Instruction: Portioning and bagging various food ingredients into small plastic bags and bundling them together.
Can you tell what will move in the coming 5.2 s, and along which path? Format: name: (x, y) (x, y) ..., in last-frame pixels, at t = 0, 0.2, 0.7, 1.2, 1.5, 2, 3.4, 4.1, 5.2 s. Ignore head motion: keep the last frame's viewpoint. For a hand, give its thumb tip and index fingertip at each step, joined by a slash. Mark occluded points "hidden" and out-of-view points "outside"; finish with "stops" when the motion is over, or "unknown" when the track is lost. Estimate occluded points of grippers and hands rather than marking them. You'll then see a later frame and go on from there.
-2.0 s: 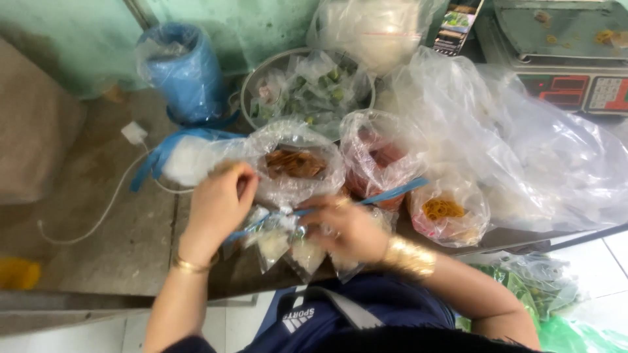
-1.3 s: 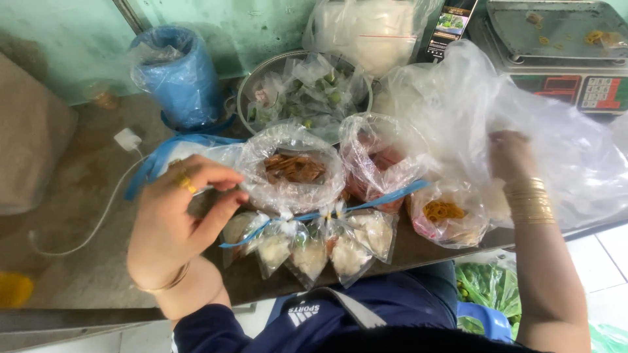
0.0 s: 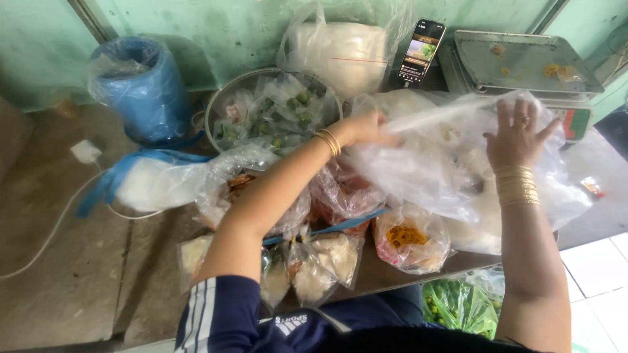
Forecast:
large translucent plastic bag of white food packets: (461, 167) (449, 168) (431, 169) (431, 168) (445, 167) (458, 166) (444, 173) stops
small clear bag of white food: hidden hidden hidden hidden hidden hidden (290, 275) (296, 286) (268, 289)
left hand: (408, 145)/(391, 115) (380, 117)/(382, 126) (350, 124)/(341, 122) (340, 103)/(345, 119) (377, 117)/(376, 111) (384, 183)/(389, 133) (293, 317)/(279, 302) (291, 308)/(265, 292) (283, 271)/(268, 270)
right hand: (484, 132)/(499, 100) (499, 127)/(492, 135) (484, 135)/(495, 133) (449, 165)/(480, 128) (468, 159)/(485, 143) (477, 190)/(470, 193) (280, 334)/(279, 290) (341, 191)/(343, 184) (343, 218)/(337, 220)

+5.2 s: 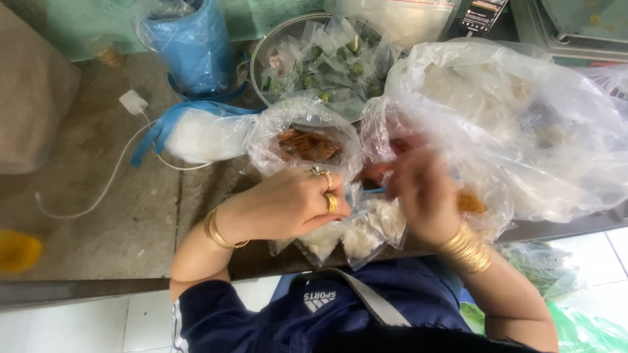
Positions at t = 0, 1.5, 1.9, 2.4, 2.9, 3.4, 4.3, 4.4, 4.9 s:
small clear bag of white food: (329, 233) (325, 234) (325, 233) (324, 233) (324, 234) (328, 236) (320, 228) (322, 226) (318, 217)
small orange sauce sachet: hidden hidden hidden (337, 175) (342, 200) (326, 237) (312, 238) (313, 235) (314, 219)
left hand: (345, 216)/(327, 216) (330, 212)/(321, 213) (328, 211)/(321, 213) (331, 206)/(331, 208) (331, 213)/(330, 216) (328, 218)/(309, 219) (330, 205)/(318, 206) (330, 202)/(319, 203) (320, 174)/(324, 170)
right hand: (403, 169)/(396, 171) (330, 160)/(337, 155) (333, 143)/(336, 138) (353, 184)/(348, 172) (353, 202)/(352, 194) (346, 227)/(357, 225) (357, 126)/(350, 111) (363, 126)/(360, 123) (392, 102)/(386, 93)

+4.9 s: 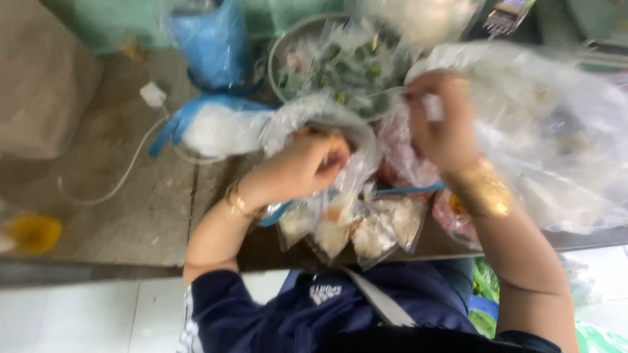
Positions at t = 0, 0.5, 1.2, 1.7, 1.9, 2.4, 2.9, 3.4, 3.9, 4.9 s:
small clear bag of white food: (336, 211) (353, 214) (347, 221) (348, 228) (351, 226) (355, 227) (359, 228) (351, 220) (335, 280) (353, 216)
small clear packet with green lime: (378, 101) (378, 199) (384, 198) (375, 206) (374, 207) (377, 212) (378, 220) (380, 200) (328, 257) (366, 195)
yellow rubber band: hidden hidden hidden hidden hidden hidden (480, 197) (391, 180) (387, 182) (379, 185)
left hand: (340, 168)/(344, 164) (381, 199)/(388, 169) (385, 192)/(404, 171) (386, 197)/(390, 197) (384, 198)/(390, 198) (385, 199)/(386, 197) (392, 203)/(402, 196) (386, 179)/(394, 175) (358, 252)/(360, 253) (371, 181)/(378, 174)
right hand: (416, 99)/(410, 89) (379, 175)/(383, 172) (391, 186)/(395, 180) (473, 186)/(473, 182) (471, 198)/(469, 198) (467, 199)/(470, 196) (473, 188)/(467, 178) (395, 216)/(386, 211) (355, 197)/(346, 197) (379, 197)/(395, 194)

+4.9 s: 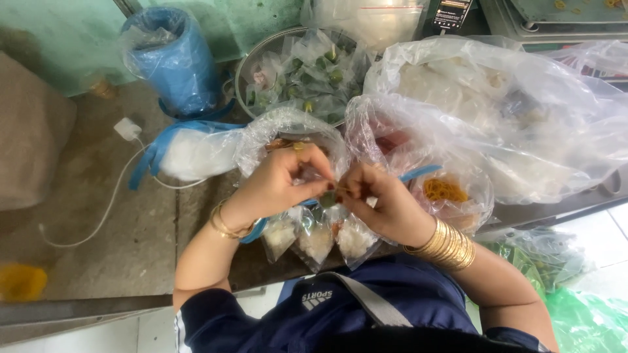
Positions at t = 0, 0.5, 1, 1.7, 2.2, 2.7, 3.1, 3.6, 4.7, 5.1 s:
small clear bag of white food: (319, 221) (321, 233) (313, 224) (323, 220) (317, 232) (321, 231) (275, 266) hidden (270, 257) (260, 255)
left hand: (331, 185)/(335, 177) (340, 200)/(352, 187) (345, 177)/(344, 168) (343, 179)/(341, 175) (347, 196)/(353, 191) (336, 181)/(345, 167) (303, 231)/(294, 230) (246, 214)/(248, 207) (280, 217)/(281, 212) (259, 201)/(269, 203)
right hand: (343, 199)/(356, 194) (345, 200)/(338, 192) (343, 215)/(339, 197) (366, 196)/(347, 175) (368, 185)/(362, 189) (348, 211)/(334, 201) (318, 226)/(306, 219) (281, 210)/(268, 207) (275, 213)/(280, 220) (358, 184)/(349, 176)

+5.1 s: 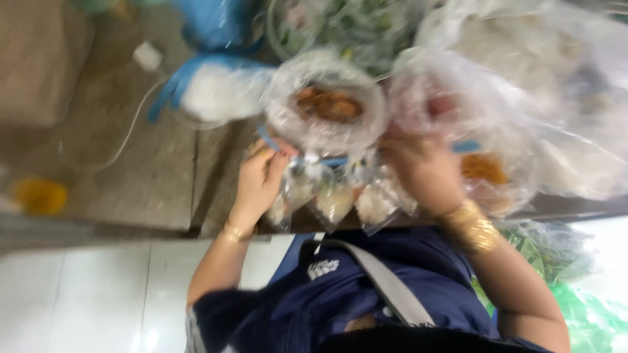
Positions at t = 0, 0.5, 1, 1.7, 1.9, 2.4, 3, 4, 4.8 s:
bunch of small food bags on blue string: (334, 193) (329, 200) (332, 192) (331, 207) (334, 202) (334, 206) (338, 208) (355, 204) (368, 203)
small clear bag of white food: (279, 208) (255, 222) (263, 212) (265, 217) (274, 214) (276, 211) (281, 213) hidden hidden
left hand: (284, 153)/(294, 156) (273, 148)/(285, 157) (299, 158)/(298, 173) (307, 172)/(299, 192) (321, 171)/(316, 187) (339, 167)/(335, 185) (346, 173)/(339, 190) (370, 158)/(362, 171) (391, 180)/(385, 179)
right hand: (390, 150)/(382, 140) (406, 167)/(407, 167) (405, 167)/(405, 163) (401, 169)/(402, 167) (403, 168)/(403, 165) (401, 169)/(403, 165) (400, 167)/(397, 162) (382, 150)/(385, 105) (429, 119)/(409, 130)

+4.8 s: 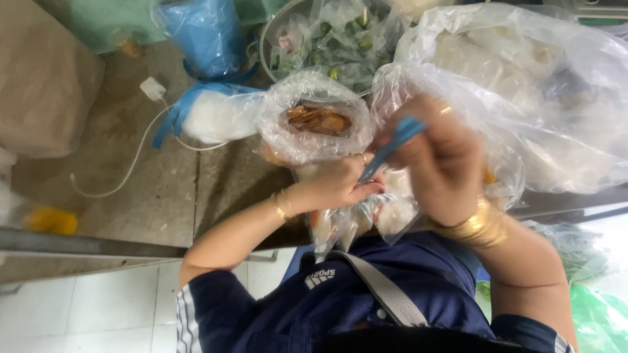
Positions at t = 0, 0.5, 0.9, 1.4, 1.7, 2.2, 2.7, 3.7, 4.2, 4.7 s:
bunch of small food bags on blue string: (358, 211) (354, 210) (340, 213) (357, 205) stops
small clear bag of white food: hidden hidden hidden hidden hidden (578, 55) (380, 260) (329, 262) (303, 237) (319, 168)
left hand: (384, 190)/(380, 190) (375, 185)/(364, 191) (321, 161)/(346, 152) (204, 100)/(221, 98) (163, 134)/(176, 145) (219, 150)/(224, 144) (399, 229)/(420, 198) (291, 322)/(295, 301) (295, 238)/(300, 236) (333, 152)/(331, 154)
right hand: (402, 130)/(386, 141) (406, 157)/(393, 150) (359, 206)/(345, 185) (571, 65)/(564, 67) (575, 84)/(576, 48) (626, 12)/outside (432, 219)/(422, 219) (349, 312)/(360, 285) (327, 133)/(352, 141) (389, 93)/(377, 100)

